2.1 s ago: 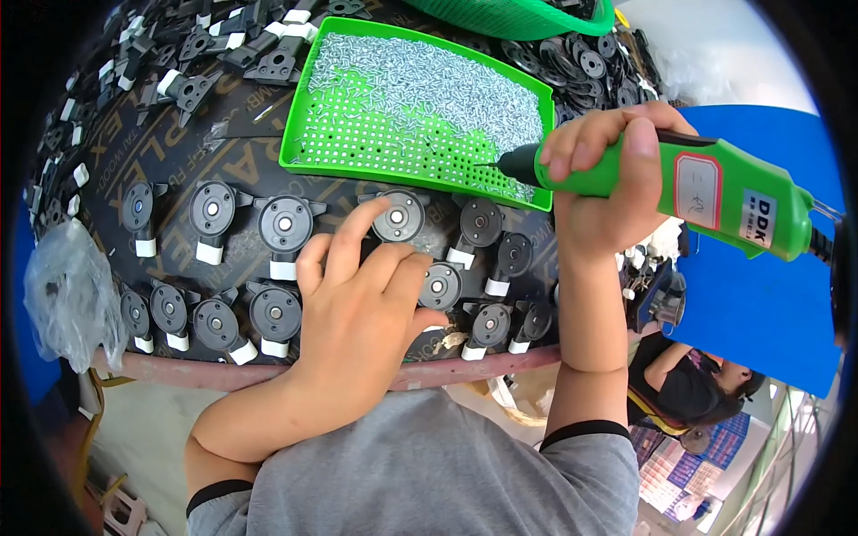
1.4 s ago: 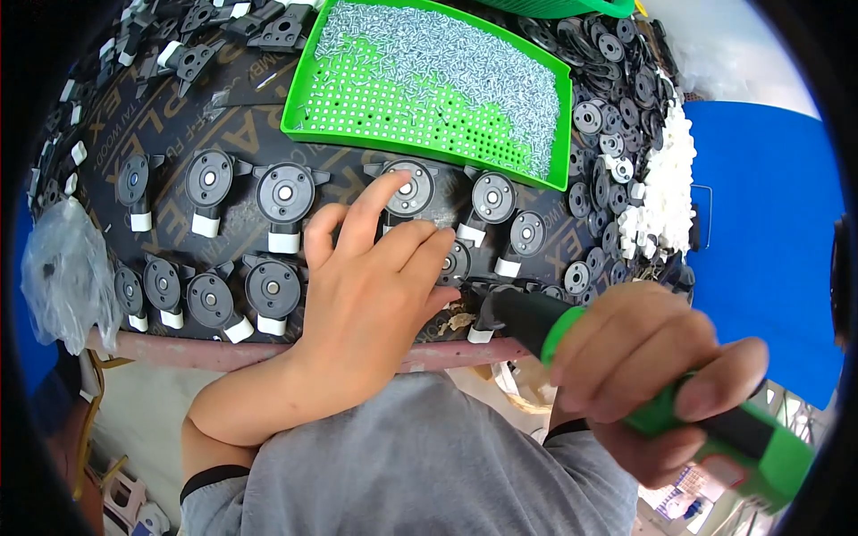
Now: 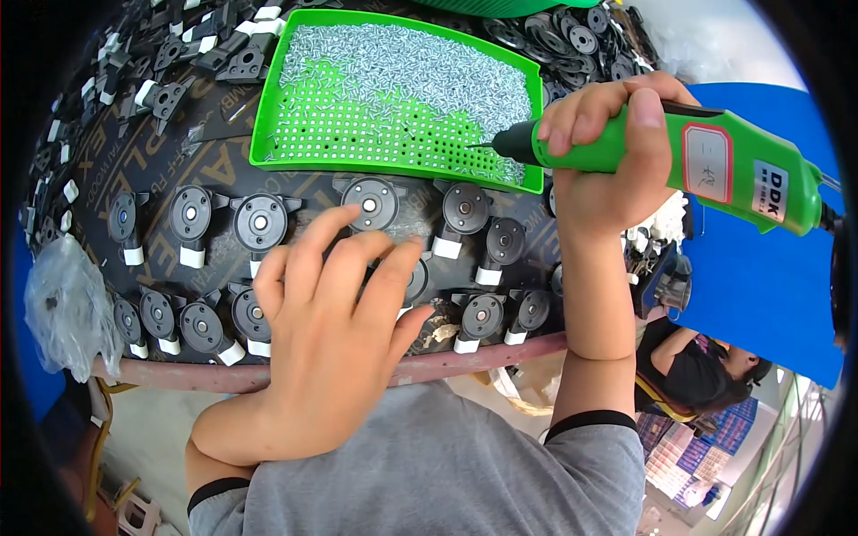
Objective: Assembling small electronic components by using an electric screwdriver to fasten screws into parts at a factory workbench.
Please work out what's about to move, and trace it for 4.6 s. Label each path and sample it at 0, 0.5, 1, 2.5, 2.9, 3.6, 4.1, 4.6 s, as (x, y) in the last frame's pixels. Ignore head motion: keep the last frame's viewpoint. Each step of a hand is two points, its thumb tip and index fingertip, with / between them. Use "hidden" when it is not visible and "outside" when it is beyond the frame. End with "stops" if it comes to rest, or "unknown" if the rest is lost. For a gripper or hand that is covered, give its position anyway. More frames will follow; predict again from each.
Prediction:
green electric screwdriver: (684, 158) (718, 242) (656, 421) (678, 161) (665, 401) (634, 400) (649, 409) (641, 417)
black disc part with white tab: (483, 315) (483, 315) (479, 309) (461, 290) (465, 289) stops
left hand: (404, 315)/(409, 249) (460, 355)/(467, 282) (469, 336)/(479, 293) (452, 324)/(453, 268) (453, 322)/(456, 265) (449, 322)/(452, 270) (459, 314)/(456, 281) (458, 304)/(456, 294)
right hand: (650, 99)/(632, 79) (755, 233)/(736, 165) (650, 432)/(664, 383) (653, 110)/(642, 87) (689, 428)/(697, 368) (611, 444)/(639, 381) (651, 477)/(685, 422) (658, 490)/(694, 437)

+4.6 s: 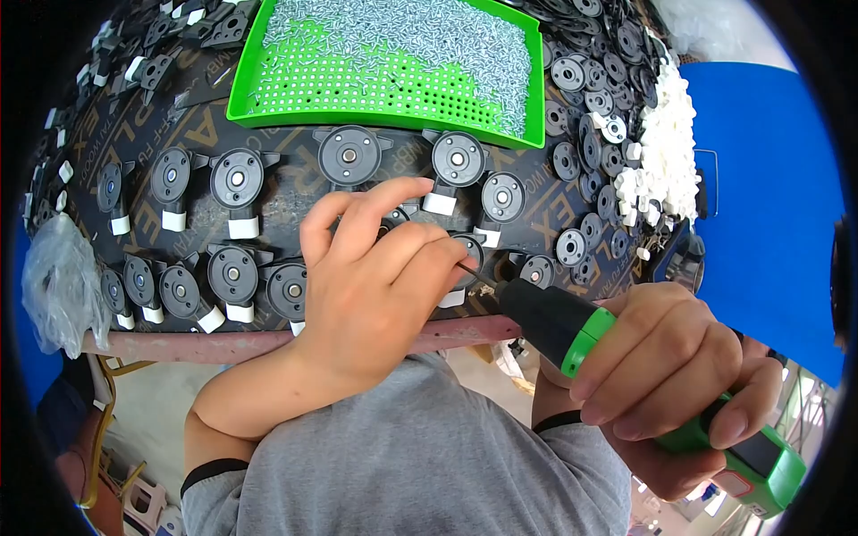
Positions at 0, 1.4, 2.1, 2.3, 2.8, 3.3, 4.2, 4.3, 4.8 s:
green electric screwdriver: (664, 399) (648, 377) (680, 77) (677, 75) (740, 292) (648, 406) (774, 251) (760, 172) (672, 57)
black disc part with white tab: (463, 257) (465, 257) (464, 251) (462, 251) (467, 253) (463, 248) (452, 242) stops
black disc part with white tab: (536, 272) (536, 272) (536, 272) (536, 272) (536, 272) (536, 272) (533, 274) (533, 274) (490, 271)
left hand: (453, 266)/(450, 253) (445, 290)/(448, 237) (454, 290)/(449, 221) (458, 290)/(455, 224) (464, 288)/(463, 225) (454, 280)/(463, 220) (525, 322)/(546, 261) (524, 319)/(540, 262) (480, 305)/(489, 263)
right hand: (678, 492)/(727, 426) (594, 450)/(634, 368) (635, 12)/outside (636, 10)/outside (811, 330)/(793, 242) (622, 445)/(654, 374) (822, 252)/(810, 190) (781, 122)/(758, 88) (617, 1)/outside

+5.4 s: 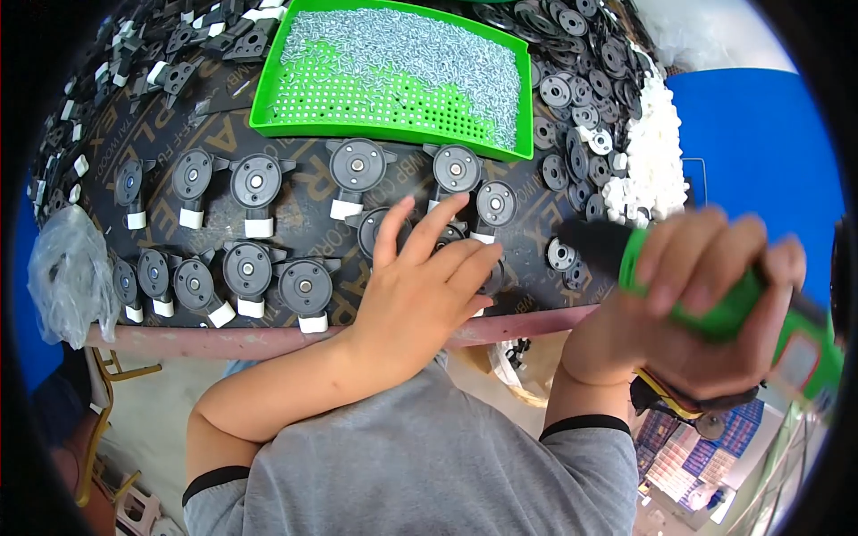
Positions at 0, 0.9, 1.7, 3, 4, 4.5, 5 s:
green electric screwdriver: (717, 301) (669, 331) (636, 78) (647, 355) (652, 92) (689, 135) (644, 381)
left hand: (479, 302)/(494, 255) (475, 302)/(489, 257) (482, 308)/(483, 254) (473, 303)/(471, 255) (485, 307)/(479, 252) stops
right hand: (781, 294)/(765, 250) (648, 331)/(654, 291) (599, 27)/(584, 18) (643, 379)/(649, 315) (610, 39)/(603, 28) (706, 109)/(663, 61) (639, 416)/(661, 356)

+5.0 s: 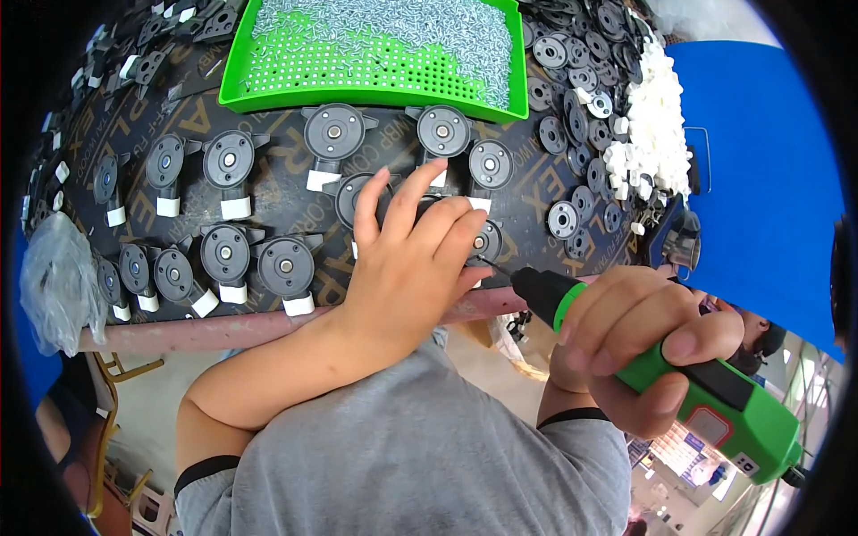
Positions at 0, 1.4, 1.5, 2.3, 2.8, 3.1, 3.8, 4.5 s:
green electric screwdriver: (664, 368) (661, 374) (657, 372) (742, 309) (646, 36) (644, 37) (370, 475) (665, 315)
black disc part with white tab: (286, 267) (286, 267) (286, 267) (286, 267) (328, 255) (332, 253) (327, 253) (336, 255)
left hand: (472, 274)/(479, 219) (474, 275)/(487, 217) (475, 276)/(487, 218) (329, 302)/(306, 220) (359, 294)/(333, 224) (354, 290)/(330, 224) stops
right hand: (658, 408)/(684, 340) (653, 410)/(666, 353) (652, 410)/(664, 351) (795, 364)/(825, 262) outside outside (355, 522)/(405, 476) (642, 468)/(746, 237)

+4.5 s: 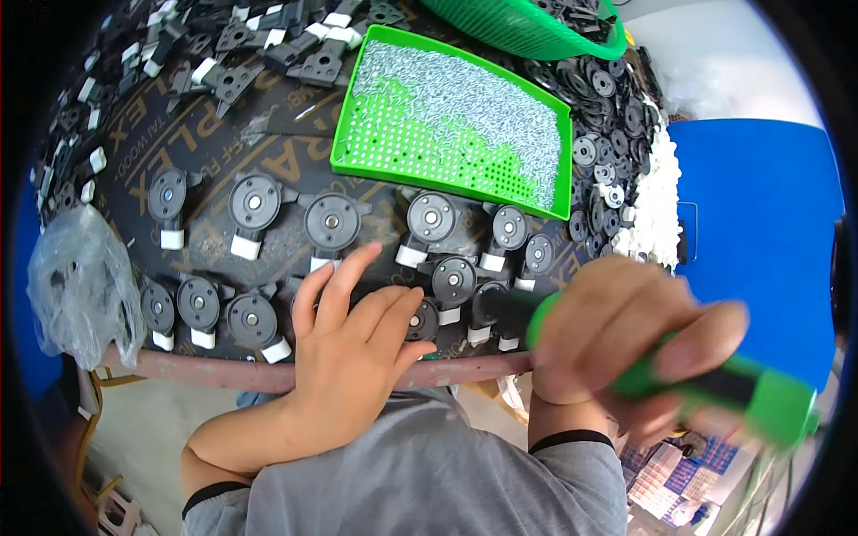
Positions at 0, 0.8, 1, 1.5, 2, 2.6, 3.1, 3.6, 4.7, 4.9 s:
green electric screwdriver: (664, 368) (665, 209) (695, 292) (570, 407) (618, 389) (669, 200) (679, 370) (590, 434) (673, 192) (662, 187)
black disc part with white tab: (417, 320) (432, 310) (431, 310) (424, 309) (430, 310) (437, 301) (434, 303) (438, 303) stops
black disc part with white tab: (306, 309) (306, 309) (306, 309) (306, 309) (306, 309) (306, 309) (306, 309) (306, 309) (387, 324) (397, 320)
left hand: (417, 347)/(409, 295) (426, 340)/(407, 289) (423, 339)/(409, 288) (422, 337)/(415, 288) (425, 338)/(414, 291) (433, 339)/(410, 276) (428, 333)/(425, 277) (429, 329)/(430, 279) (377, 354)/(378, 298) (399, 354)/(397, 297)
right hand: (661, 411)/(684, 352) (633, 155)/(648, 141) (739, 288)/(736, 244) (549, 462)/(598, 398) (633, 447)/(660, 384) (633, 143)/(640, 133) (750, 399)/(756, 352) (547, 472)/(588, 419) (641, 138)/(643, 129) (620, 128)/(630, 115)

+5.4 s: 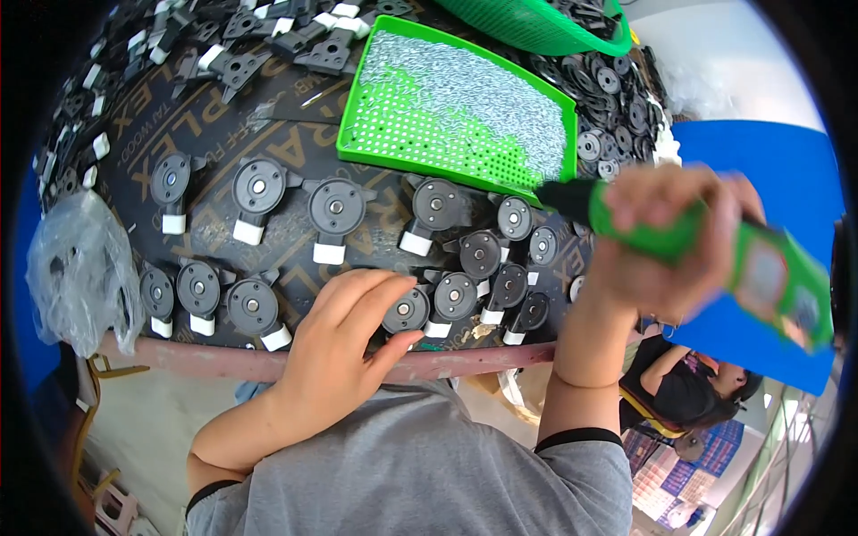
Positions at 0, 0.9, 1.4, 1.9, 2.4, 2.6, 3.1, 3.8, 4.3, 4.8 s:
green electric screwdriver: (697, 244) (600, 417) (682, 188) (697, 227) (567, 426) (553, 415) (703, 292) (670, 184) (655, 431) (568, 453)
left hand: (413, 335)/(409, 278) (412, 337)/(415, 281) (422, 350)/(414, 272) (423, 345)/(413, 271) (422, 338)/(415, 276) (421, 336)/(416, 277) (423, 344)/(415, 275) (423, 340)/(412, 268) (421, 334)/(416, 270) (419, 333)/(419, 275)
right hand: (731, 219)/(723, 188) (553, 474)/(596, 400) (660, 135)/(656, 122) (736, 213)/(726, 179) (536, 494)/(590, 422) (520, 486)/(570, 411) (762, 277)/(750, 236) (654, 134)/(650, 119) (702, 480)/(722, 427) (552, 495)/(585, 437)

